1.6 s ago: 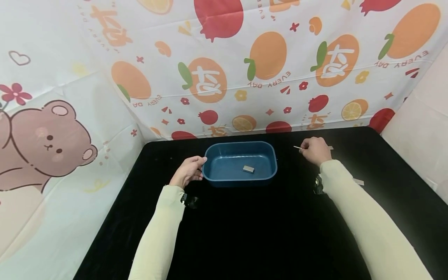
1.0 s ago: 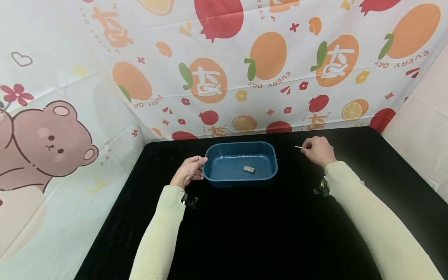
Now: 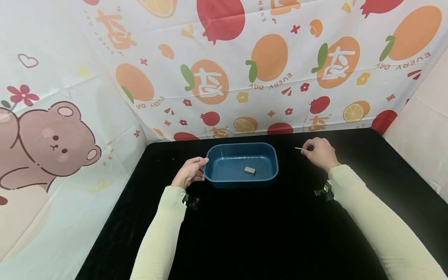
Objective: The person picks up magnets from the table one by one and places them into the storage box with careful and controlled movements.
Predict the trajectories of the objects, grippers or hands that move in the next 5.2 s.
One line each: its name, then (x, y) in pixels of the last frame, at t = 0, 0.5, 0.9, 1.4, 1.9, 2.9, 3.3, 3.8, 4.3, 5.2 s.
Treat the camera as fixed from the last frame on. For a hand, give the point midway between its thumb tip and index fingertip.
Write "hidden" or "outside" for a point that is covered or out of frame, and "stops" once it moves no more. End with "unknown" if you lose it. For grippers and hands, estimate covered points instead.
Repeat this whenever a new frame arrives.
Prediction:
small silver rectangular magnet: (299, 149) (296, 145) (293, 146) (289, 147) (285, 147) (272, 143) (269, 141) (265, 144) (259, 147) (251, 151)
right hand: (292, 151) (290, 149) (287, 149) (283, 150) (279, 149) (266, 144) (263, 142) (258, 145) (252, 149) (244, 153)

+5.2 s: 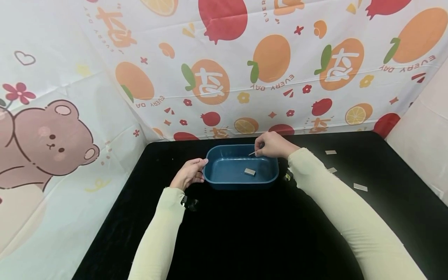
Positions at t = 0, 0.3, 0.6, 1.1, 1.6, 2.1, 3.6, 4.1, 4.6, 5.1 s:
small silver rectangular magnet: (252, 153) (250, 155) (250, 157) (250, 156) (252, 159) (254, 168) (254, 179) stops
right hand: (245, 155) (243, 156) (241, 158) (242, 156) (243, 159) (243, 163) (249, 144) (267, 143) (282, 143) (302, 146)

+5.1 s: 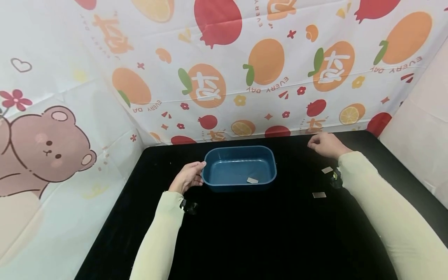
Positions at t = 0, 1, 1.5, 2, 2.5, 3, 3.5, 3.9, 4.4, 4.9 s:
right hand: (298, 147) (317, 154) (319, 154) (321, 153) (319, 154) (319, 157) (318, 156) (319, 156) (322, 154) (320, 151)

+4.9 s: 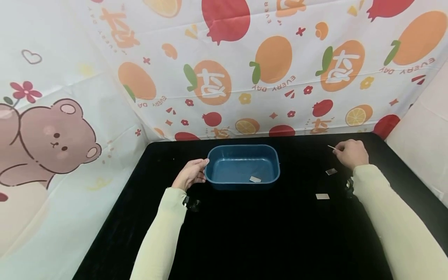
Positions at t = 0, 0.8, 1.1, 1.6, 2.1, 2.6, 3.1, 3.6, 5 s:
small silver rectangular magnet: (332, 147) (322, 140) (316, 140) (311, 142) (305, 143) (299, 146) (290, 148) (283, 151) (265, 157)
right hand: (325, 151) (316, 144) (310, 144) (305, 147) (298, 148) (293, 150) (284, 152) (276, 154) (258, 159)

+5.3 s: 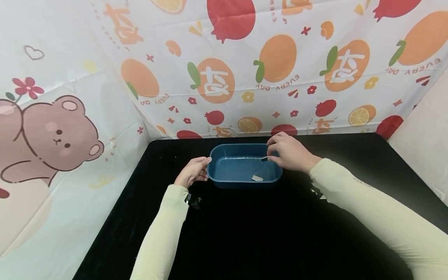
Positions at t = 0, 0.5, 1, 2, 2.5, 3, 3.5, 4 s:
small silver rectangular magnet: (264, 159) (259, 162) (257, 165) (255, 169) (254, 171) (255, 173) (257, 177) (257, 177)
right hand: (257, 159) (252, 161) (248, 165) (245, 169) (244, 170) (244, 171) (246, 166) (265, 154)

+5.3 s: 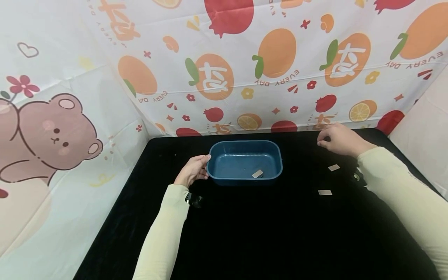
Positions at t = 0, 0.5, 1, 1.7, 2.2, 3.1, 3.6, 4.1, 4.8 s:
small silver rectangular magnet: (363, 184) (363, 184) (363, 184) (363, 184) (363, 184) (362, 182) (364, 181) (362, 181) (359, 170)
right hand: (308, 144) (326, 151) (340, 163) (354, 171) (356, 178) (357, 186) (363, 186) (358, 187) (352, 177)

